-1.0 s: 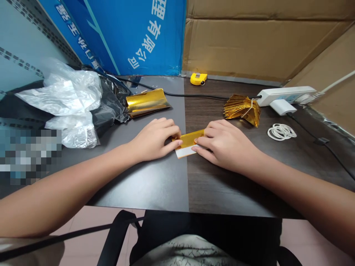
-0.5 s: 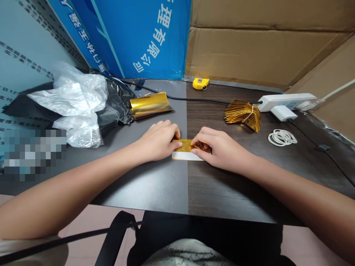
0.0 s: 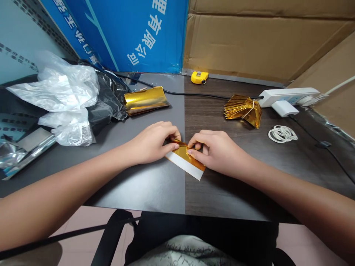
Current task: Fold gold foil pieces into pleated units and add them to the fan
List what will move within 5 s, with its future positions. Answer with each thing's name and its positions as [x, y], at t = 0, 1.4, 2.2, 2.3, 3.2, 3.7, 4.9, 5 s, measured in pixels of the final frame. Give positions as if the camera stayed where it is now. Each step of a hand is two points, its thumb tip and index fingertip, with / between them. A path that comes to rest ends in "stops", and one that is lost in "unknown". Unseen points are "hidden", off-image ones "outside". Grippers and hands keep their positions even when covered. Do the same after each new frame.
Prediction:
left hand: [177, 144]/[176, 143] [173, 152]/[176, 153] [171, 146]/[171, 148] [171, 147]/[172, 149] [170, 150]/[173, 155] [166, 149]/[170, 155] [165, 148]/[169, 156] [166, 151]/[171, 157]
right hand: [191, 151]/[190, 150] [188, 153]/[180, 151] [185, 147]/[179, 147] [185, 147]/[180, 148] [184, 153]/[179, 153] [185, 157]/[178, 154] [188, 159]/[174, 155] [187, 159]/[174, 156]

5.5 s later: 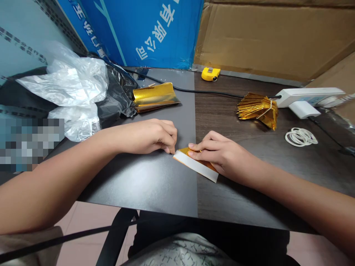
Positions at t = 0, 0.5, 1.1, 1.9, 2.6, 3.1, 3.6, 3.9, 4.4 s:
gold foil piece with white backing: [196, 163] [201, 161] [201, 161] [197, 162] [190, 159] [196, 185] [199, 165] [198, 165] [192, 164]
left hand: [172, 144]/[174, 158] [181, 156]/[182, 159] [179, 155]/[182, 160] [170, 144]/[178, 152] [183, 197]/[189, 178] [184, 216]/[188, 213] [193, 169]/[184, 171] [194, 170]/[183, 169] [188, 171]/[177, 172]
right hand: [198, 158]/[187, 157] [207, 151]/[194, 148] [205, 149]/[192, 146] [207, 153]/[192, 152] [216, 164]/[200, 164] [212, 198]/[213, 194] [209, 172]/[211, 179] [196, 179]/[199, 179] [196, 172]/[201, 180]

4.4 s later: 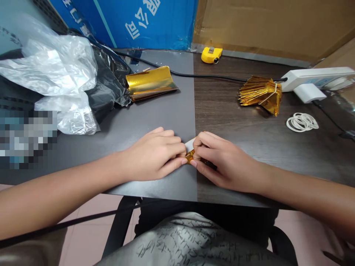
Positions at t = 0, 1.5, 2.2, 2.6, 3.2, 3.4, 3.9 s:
gold foil piece with white backing: [191, 153] [190, 153] [189, 153] [193, 153] [194, 153] [193, 151] [188, 143]
left hand: [187, 160]/[176, 161] [183, 155]/[172, 161] [182, 166]/[180, 161] [182, 180]/[181, 169] [183, 178]/[182, 170] [182, 175]/[180, 170] [183, 181]/[190, 169]
right hand: [195, 160]/[200, 168] [194, 157]/[199, 164] [194, 159]/[198, 167] [209, 160]/[196, 167] [212, 164]/[197, 174] [210, 163]/[190, 167] [202, 162]/[190, 159]

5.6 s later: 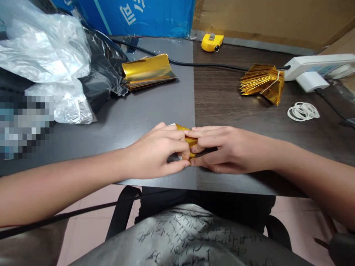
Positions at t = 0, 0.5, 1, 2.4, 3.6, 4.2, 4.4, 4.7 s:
gold foil piece with white backing: [185, 141] [186, 142] [185, 142] [186, 144] [190, 131] [189, 132] [189, 133] [190, 150]
left hand: [188, 161]/[183, 163] [186, 160]/[184, 163] [186, 159]/[182, 162] [181, 139]/[181, 133] [188, 142]/[198, 125] [188, 140]/[195, 125] [188, 141]/[196, 126] [191, 158]/[194, 142]
right hand: [202, 165]/[196, 168] [205, 169]/[195, 170] [204, 173]/[192, 170] [206, 175]/[199, 169] [209, 128]/[201, 118] [209, 129]/[204, 123] [205, 144]/[197, 137] [201, 191]/[195, 171]

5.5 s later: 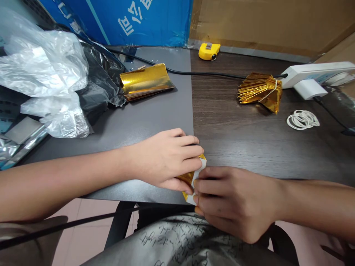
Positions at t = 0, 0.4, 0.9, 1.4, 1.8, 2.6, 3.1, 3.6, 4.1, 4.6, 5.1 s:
gold foil piece with white backing: [192, 177] [191, 177] [186, 159] [185, 158] [185, 158] stops
left hand: [192, 192]/[195, 166] [192, 190]/[195, 165] [185, 170]/[193, 149] [185, 170]/[193, 149] [185, 171]/[193, 148] [185, 172]/[192, 150] [188, 174]/[194, 151] [186, 174]/[192, 152] [188, 176]/[192, 152] [189, 175]/[192, 152] [187, 175]/[189, 153]
right hand: [201, 213]/[211, 217] [200, 209]/[206, 209] [191, 179]/[192, 180] [189, 175]/[191, 177] [189, 178]/[194, 180] [188, 179]/[196, 182] [193, 183]/[197, 181] [203, 185]/[199, 181] [203, 185]/[197, 180] [201, 183]/[198, 182] [214, 192]/[201, 177]

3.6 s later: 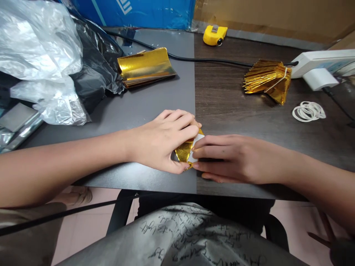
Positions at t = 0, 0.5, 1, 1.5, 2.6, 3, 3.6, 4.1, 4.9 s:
gold foil piece with white backing: [189, 147] [189, 148] [189, 147] [189, 148] [193, 155] [194, 180] [195, 173] stops
left hand: [187, 164]/[193, 142] [189, 166]/[193, 143] [189, 165]/[193, 142] [188, 165]/[190, 144] [173, 175]/[175, 167] [173, 193]/[171, 191] [173, 180]/[171, 182] [174, 177]/[169, 179] [173, 173]/[167, 179]
right hand: [204, 174]/[199, 170] [204, 174]/[198, 169] [202, 172]/[199, 171] [214, 181]/[201, 166] [220, 175]/[212, 167] [220, 198]/[217, 191] [217, 185]/[217, 185] [216, 177]/[223, 181] [219, 174]/[224, 182]

